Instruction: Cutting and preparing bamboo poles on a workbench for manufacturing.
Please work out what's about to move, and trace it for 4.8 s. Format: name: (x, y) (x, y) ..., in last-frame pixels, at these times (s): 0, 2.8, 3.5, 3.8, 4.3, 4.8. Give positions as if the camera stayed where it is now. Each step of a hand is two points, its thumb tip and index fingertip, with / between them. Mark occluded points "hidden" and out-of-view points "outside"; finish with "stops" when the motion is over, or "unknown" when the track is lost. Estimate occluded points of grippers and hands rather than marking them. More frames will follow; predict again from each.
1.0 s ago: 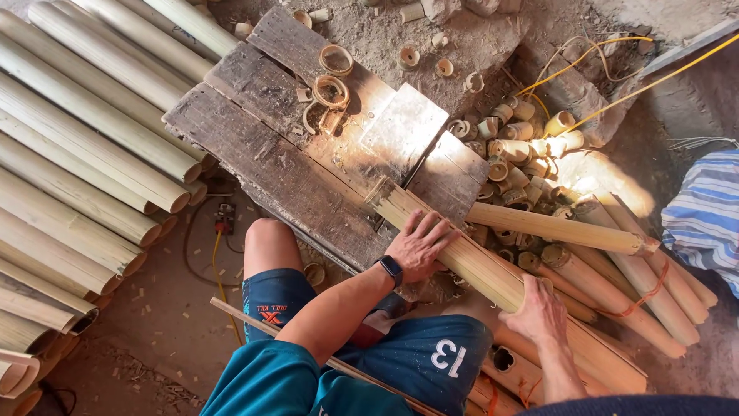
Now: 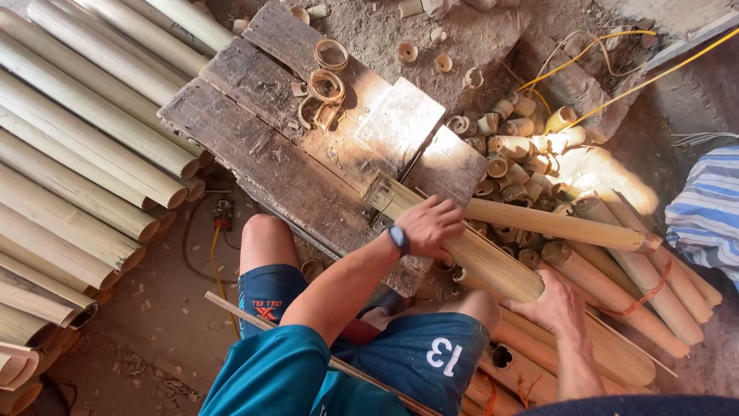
pale bamboo pole: (510, 281) (86, 31) stops
tan-green bamboo pole: hidden hidden (573, 413) (573, 413) (592, 411) outside
thin bamboo measuring stick: (577, 303) hidden outside (545, 360) (531, 398) outside
short bamboo end offcut: hidden (346, 166) (546, 154) (549, 179) hidden hidden
left hand: (445, 269)/(458, 225) (248, 152)/(244, 138) (468, 272)/(488, 250) (419, 364)/(432, 348) (363, 363)/(365, 346) outside

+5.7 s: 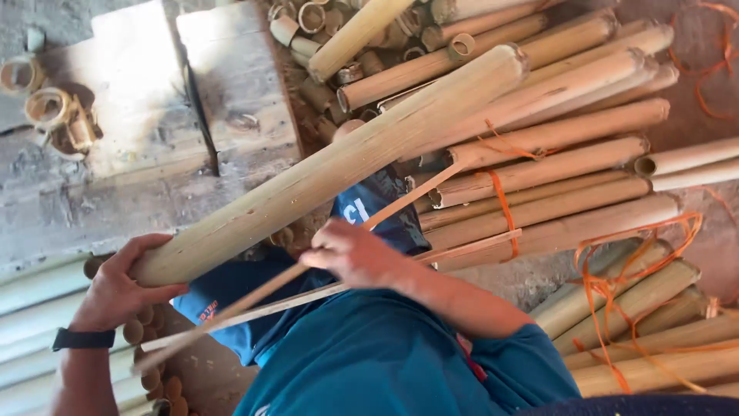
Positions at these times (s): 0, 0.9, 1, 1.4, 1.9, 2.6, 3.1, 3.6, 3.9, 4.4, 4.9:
tan-green bamboo pole: (329, 168) (356, 159) (353, 160) (370, 154) (387, 138) (375, 137) (391, 136) (379, 139) (383, 145) (383, 147) (382, 155)
thin bamboo measuring stick: (303, 266) (332, 168) (327, 171) (340, 150) (353, 129) (337, 129) (360, 125) hidden hidden hidden hidden
jagged bamboo end offcut: hidden hidden hidden hidden hidden hidden hidden hidden hidden (194, 196) (175, 189)
left hand: (184, 292)/(174, 238) (138, 251)/(155, 231) (173, 251)/(165, 233) (176, 198)/(146, 191) (309, 189)/(280, 149) (307, 201)/(276, 150) (309, 190)/(276, 139) (306, 199)/(272, 151) (308, 200)/(264, 157) (315, 199)/(276, 154) (290, 192)/(247, 160)
right hand: (329, 260)/(303, 257) (348, 172)/(334, 165) (347, 177)/(333, 165) (375, 183)/(358, 129) (386, 171)/(375, 118) (401, 167)/(390, 105) (408, 168)/(406, 111) (402, 170)/(401, 110) (410, 170)/(409, 118) (412, 169)/(414, 132) (413, 190)/(412, 138)

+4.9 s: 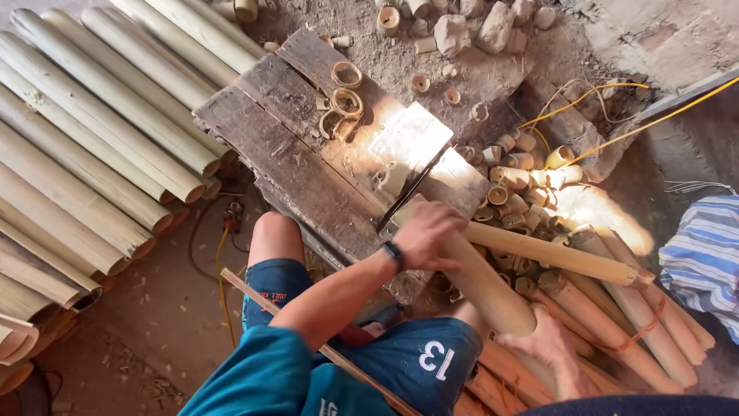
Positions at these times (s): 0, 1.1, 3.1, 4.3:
tan-green bamboo pole: (491, 295) (497, 315) (484, 252) (524, 301)
thin bamboo measuring stick: hidden (504, 301) hidden (566, 317)
left hand: (451, 264)/(455, 220) (395, 209)/(385, 187) (483, 291)/(493, 264) (458, 283)/(483, 243)
right hand: (499, 347)/(527, 314) (502, 319)/(511, 304) (538, 372)/(550, 326) (499, 315)/(520, 272)

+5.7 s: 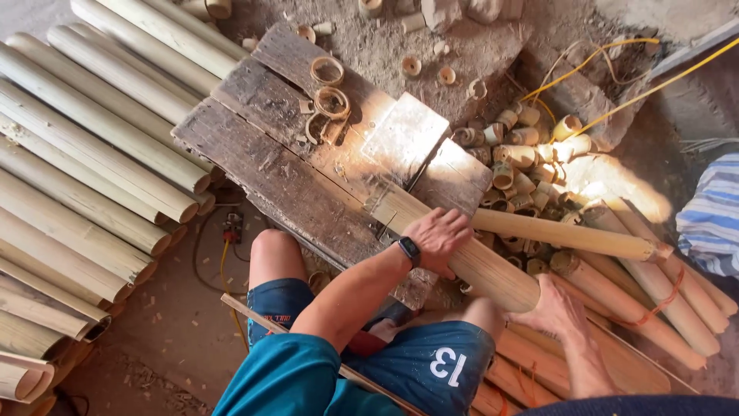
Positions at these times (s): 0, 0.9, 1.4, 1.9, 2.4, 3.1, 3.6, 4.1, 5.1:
tan-green bamboo pole: (508, 287) (497, 274) (502, 290) (459, 332) (495, 374) (480, 348) (185, 109) (105, 70) hidden
thin bamboo measuring stick: (600, 327) hidden hidden hidden hidden (496, 324) (496, 312) (496, 306) (537, 271)
rough bamboo end offcut: hidden hidden (386, 193) (340, 225) (342, 135) hidden hidden hidden hidden
left hand: (450, 279)/(466, 230) (450, 272)/(470, 227) (452, 278)/(457, 232) (350, 226)/(346, 201) (369, 153)/(354, 121) (340, 278)/(379, 248) (201, 269)/(166, 244) (142, 126)/(130, 142) unknown
right hand: (507, 316)/(534, 277) (509, 314)/(534, 284) (498, 308)/(514, 281) (466, 380)/(485, 329) (485, 403)/(503, 346) (455, 375)/(495, 319) unknown

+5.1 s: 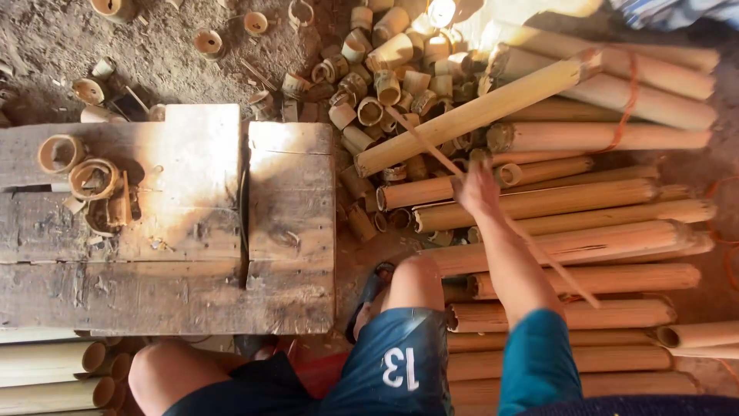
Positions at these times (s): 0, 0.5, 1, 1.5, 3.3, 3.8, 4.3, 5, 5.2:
cracked yellow bamboo pole with node end: (473, 114) (489, 110) (518, 161) (348, 397) hidden (312, 314) (295, 309) (326, 367) (329, 373)
thin bamboo measuring stick: (491, 206) (494, 156) (522, 109) (463, 350) (386, 349) (340, 393) stops
long thin bamboo measuring stick: outside outside outside outside outside (280, 414) (311, 388) (310, 319) (311, 319)
right hand: (456, 184)/(471, 168) (453, 139)/(456, 114) (520, 184)/(552, 165) (358, 412)/(376, 372) outside/(332, 412) outside outside (368, 367)/(358, 358) (368, 365)/(360, 351)

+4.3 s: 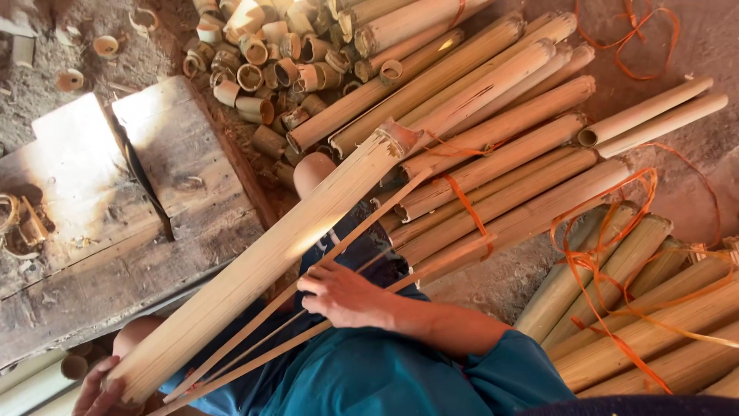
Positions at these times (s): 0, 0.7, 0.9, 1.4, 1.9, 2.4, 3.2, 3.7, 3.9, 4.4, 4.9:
cracked yellow bamboo pole with node end: (256, 268) (263, 260) (258, 254) (287, 197) (300, 167) (300, 178) (299, 176) (309, 182) (337, 184) (319, 219) (280, 222)
long thin bamboo measuring stick: (294, 318) (264, 264) (256, 258) (245, 205) hidden hidden hidden hidden hidden hidden (239, 211)
bamboo node offcut: hidden hidden hidden hidden hidden hidden hidden (162, 234) (163, 247) (108, 207) hidden
left hand: (115, 381)/(115, 361) (130, 352)/(120, 351) (140, 343)/(121, 338) (181, 254)/(133, 247) (266, 216)/(230, 178) (269, 216)/(240, 181) (262, 221)/(242, 187) (264, 206)/(244, 189) (132, 253)/(96, 270) (50, 268)/(41, 208) (155, 284)/(119, 263)
right hand: (315, 308)/(313, 306) (294, 243)/(280, 238) (292, 241)/(278, 232) (322, 203)/(293, 164) (338, 182)/(315, 137) (339, 193)/(335, 144) (333, 188)/(332, 145) (345, 191)/(342, 158) (351, 209)/(345, 169) (339, 228)/(320, 183) (320, 230)/(312, 184)

